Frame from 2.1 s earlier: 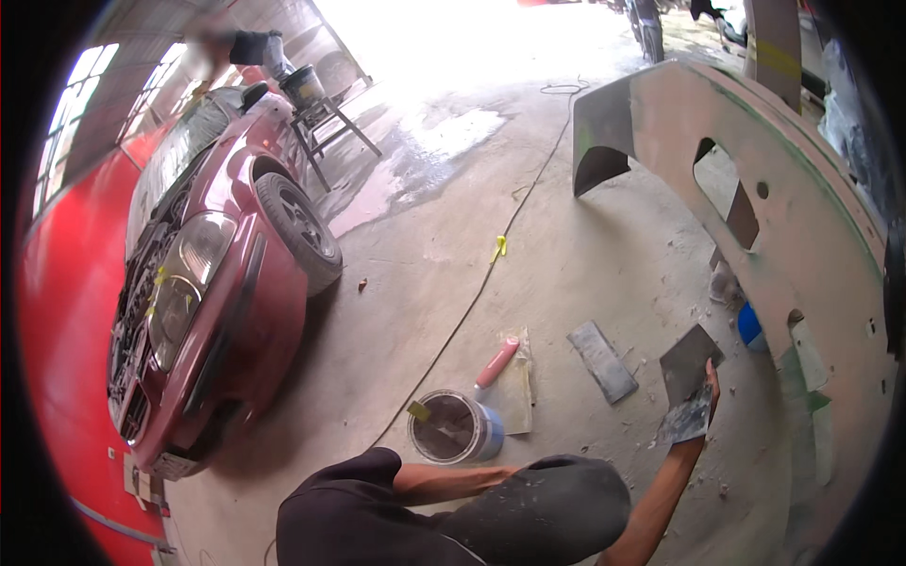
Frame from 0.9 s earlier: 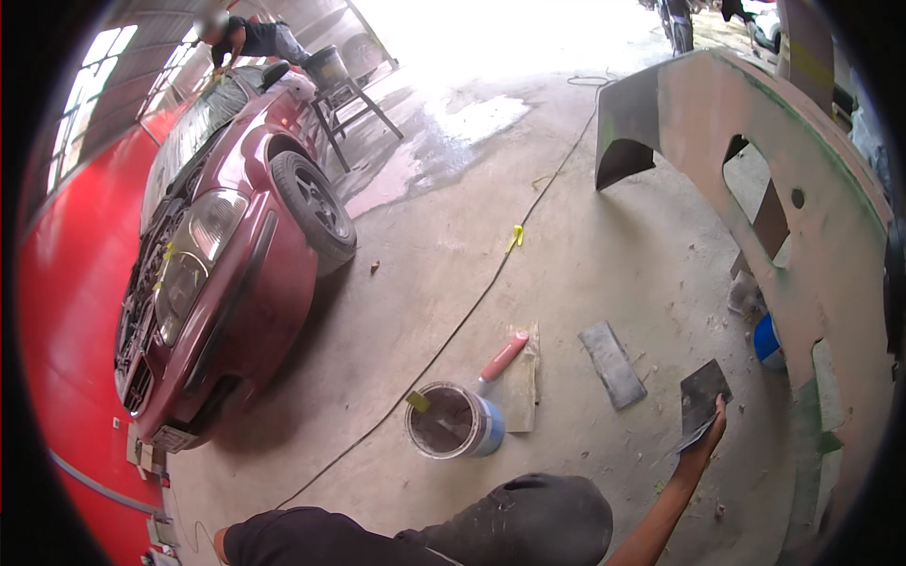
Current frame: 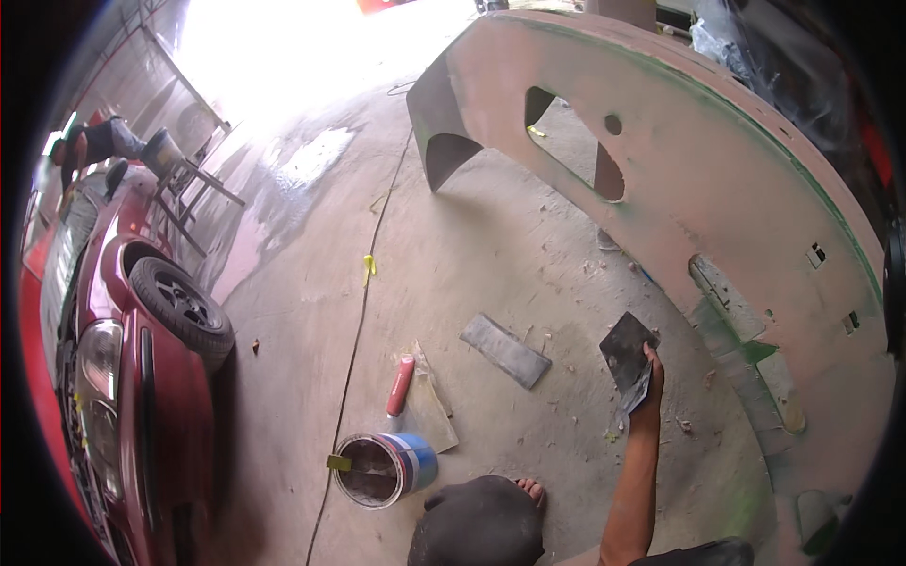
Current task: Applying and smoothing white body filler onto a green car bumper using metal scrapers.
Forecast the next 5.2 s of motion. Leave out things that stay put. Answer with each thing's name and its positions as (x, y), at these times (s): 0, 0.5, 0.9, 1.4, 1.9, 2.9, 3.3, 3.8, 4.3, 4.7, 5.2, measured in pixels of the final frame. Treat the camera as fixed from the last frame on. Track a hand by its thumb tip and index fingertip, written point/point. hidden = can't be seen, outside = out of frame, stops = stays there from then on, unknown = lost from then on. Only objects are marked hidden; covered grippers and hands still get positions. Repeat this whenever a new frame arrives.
dark metal scraper: (636, 391) (626, 392) (601, 411) (563, 406) (587, 394) (628, 427) (637, 425) (629, 419) (621, 437) (621, 418) (625, 415)
light silver metal scraper: (627, 347) (617, 345) (610, 350) (619, 373) (621, 388) (629, 384) (632, 382) (625, 382) (627, 395) (620, 384) (621, 409)
left hand: (405, 520)/(407, 518) outside (570, 438)/(574, 410) (557, 414)/(557, 407) (597, 420)/(585, 367) (604, 437)/(639, 409) (614, 431)/(647, 404) (615, 426)/(644, 400) (603, 439)/(630, 416) (610, 418)/(635, 396) (589, 418)/(607, 393)
right hand: (650, 345)/(631, 336) (646, 346)/(631, 338) (639, 350)/(630, 356) (639, 364)/(627, 377) (637, 388)/(619, 366) (648, 374)/(624, 345) (644, 377)/(632, 346) (636, 375)/(628, 349) (632, 381)/(617, 351) (630, 378)/(613, 353) (663, 373)/(619, 348)

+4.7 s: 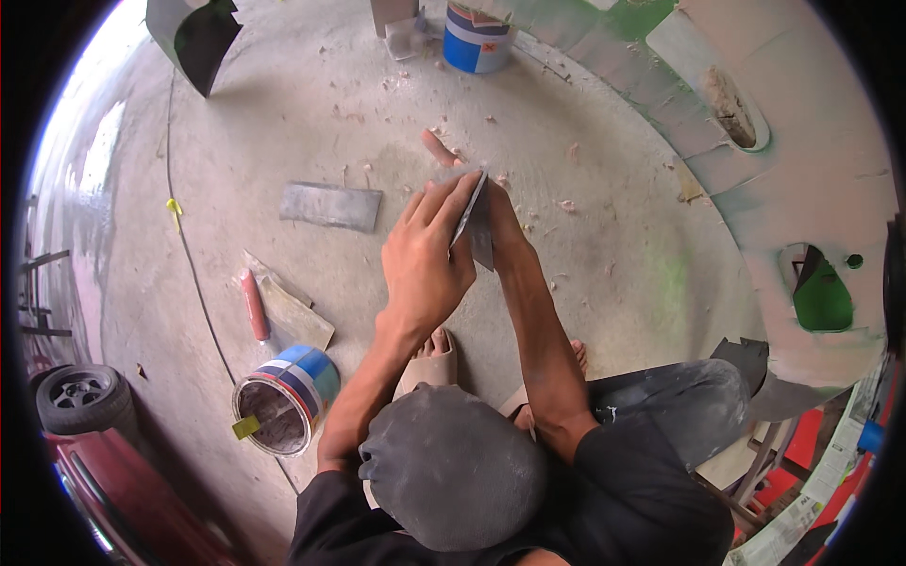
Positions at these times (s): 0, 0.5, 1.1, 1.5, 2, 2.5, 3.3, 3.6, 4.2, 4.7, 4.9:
dark metal scraper: (471, 212) (477, 207) (483, 200) (504, 240) (396, 218) (415, 243) (414, 260) (445, 275) (448, 282) (425, 263) (410, 259)
light silver metal scraper: (457, 175) (475, 205) (463, 161) (488, 175) (485, 178) (469, 176) (458, 182) (452, 173) (451, 174) (461, 171) (464, 177)
left hand: (457, 218)/(477, 177) (428, 229)/(436, 187) (458, 204)/(467, 168) (477, 262)/(497, 211) (385, 204)/(393, 197) (416, 238)/(419, 235) (415, 249)/(416, 251) (439, 262)/(437, 264) (437, 257)/(439, 260) (400, 231)/(407, 224) (396, 236)/(397, 235)
right hand: (465, 162)/(433, 144) (509, 145)/(441, 138) (528, 143)/(434, 131) (530, 135)/(461, 121) (551, 132)/(459, 117) (545, 124)/(435, 115) (531, 128)/(427, 118) (527, 129)/(427, 113) (523, 142)/(432, 111) (528, 143)/(442, 110) (545, 137)/(443, 104)

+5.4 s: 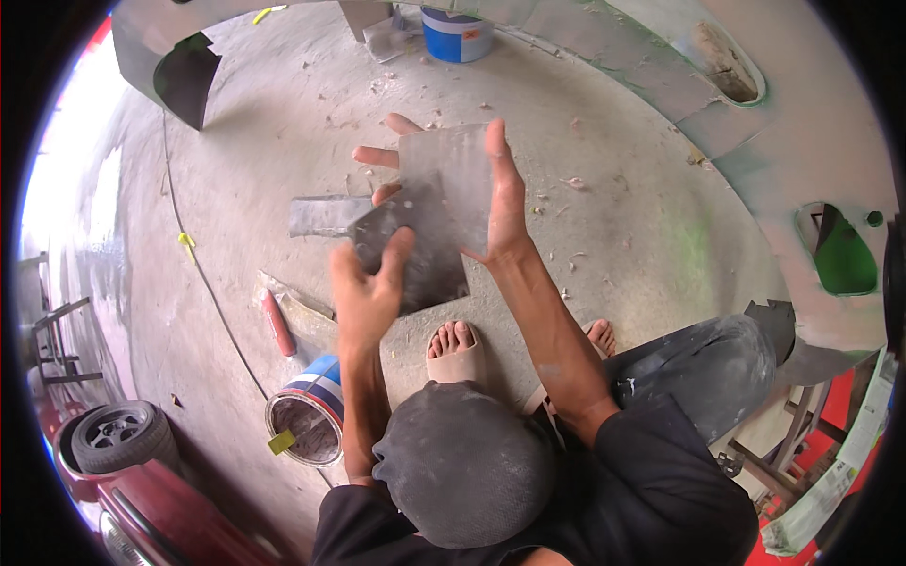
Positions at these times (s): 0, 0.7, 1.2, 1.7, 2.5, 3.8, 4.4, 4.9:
dark metal scraper: (412, 252) (446, 269) (413, 234) (424, 244) (459, 249) (236, 149) (299, 20) (229, 75)
light silver metal scraper: (449, 180) (445, 183) (448, 175) (452, 170) (454, 167) (495, 172) (502, 172) (519, 168)
left hand: (407, 236)/(410, 236) (445, 264)/(426, 261) (410, 217)/(406, 216) (418, 218)/(418, 215) (452, 231)/(444, 229) (190, 148)/(217, 118) (235, 27)/(255, 23) (195, 47)/(210, 40)
right hand: (513, 123)/(397, 127) (511, 125)/(390, 142) (515, 115)/(400, 130) (514, 112)/(395, 130) (507, 121)/(406, 136) (558, 107)/(467, 108) (561, 108)/(474, 108) (577, 112)/(494, 108)

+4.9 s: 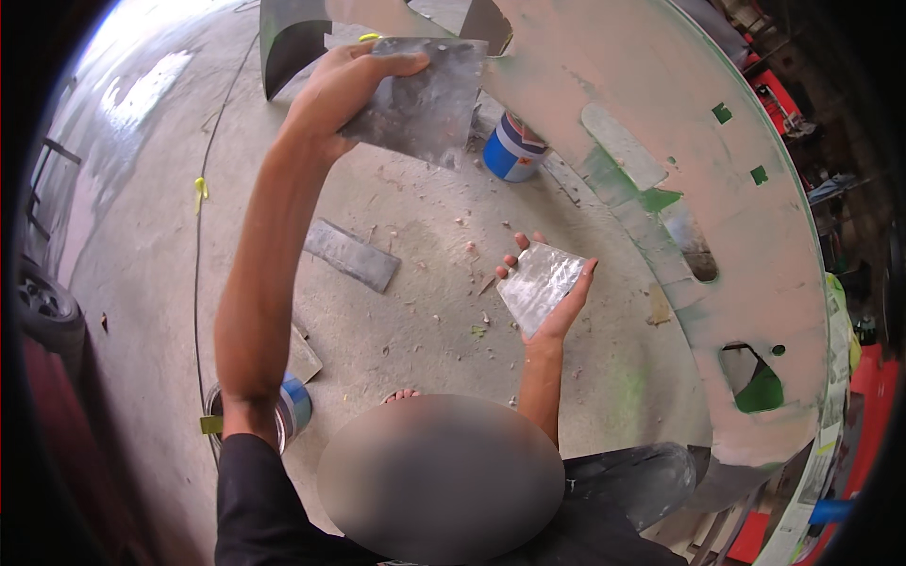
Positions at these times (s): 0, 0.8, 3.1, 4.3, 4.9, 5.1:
dark metal scraper: (420, 102) (495, 86) (442, 51) (427, 68) (453, 90) (371, 124)
left hand: (424, 61)/(421, 61) (473, 69)/(491, 75) (475, 8)/(474, 7) (460, 35)/(450, 47) (452, 59)/(456, 78) (362, 101)/(392, 90)

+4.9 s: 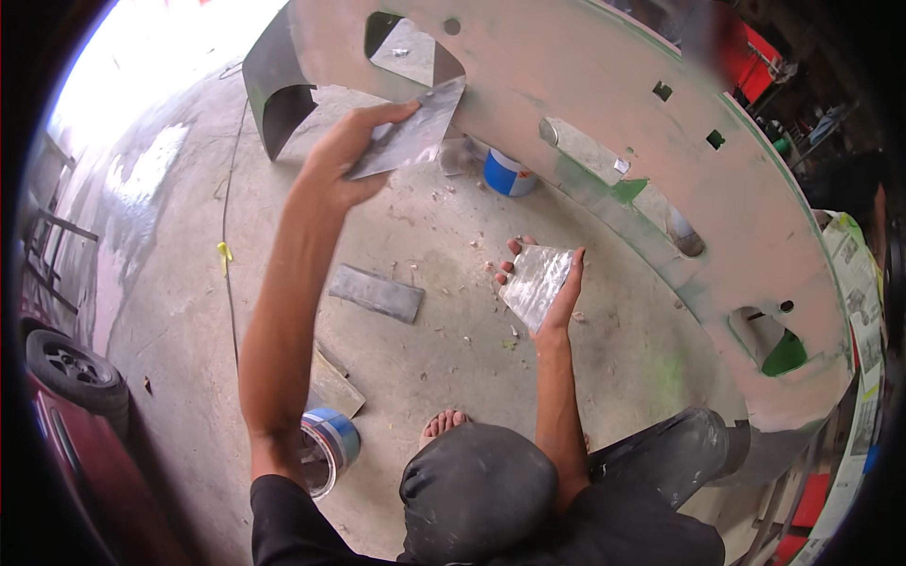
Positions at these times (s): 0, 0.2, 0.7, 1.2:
dark metal scraper: (413, 132) (345, 180) (433, 305) (428, 280)
light silver metal scraper: (538, 284) (539, 282) (501, 283) (483, 291)
left hand: (405, 105)/(414, 120) (333, 163)/(354, 149) (434, 291)/(434, 294) (421, 261)/(421, 258)
right hand: (586, 250)/(532, 239) (593, 251)/(533, 235) (486, 280)/(479, 267) (473, 281)/(468, 289)

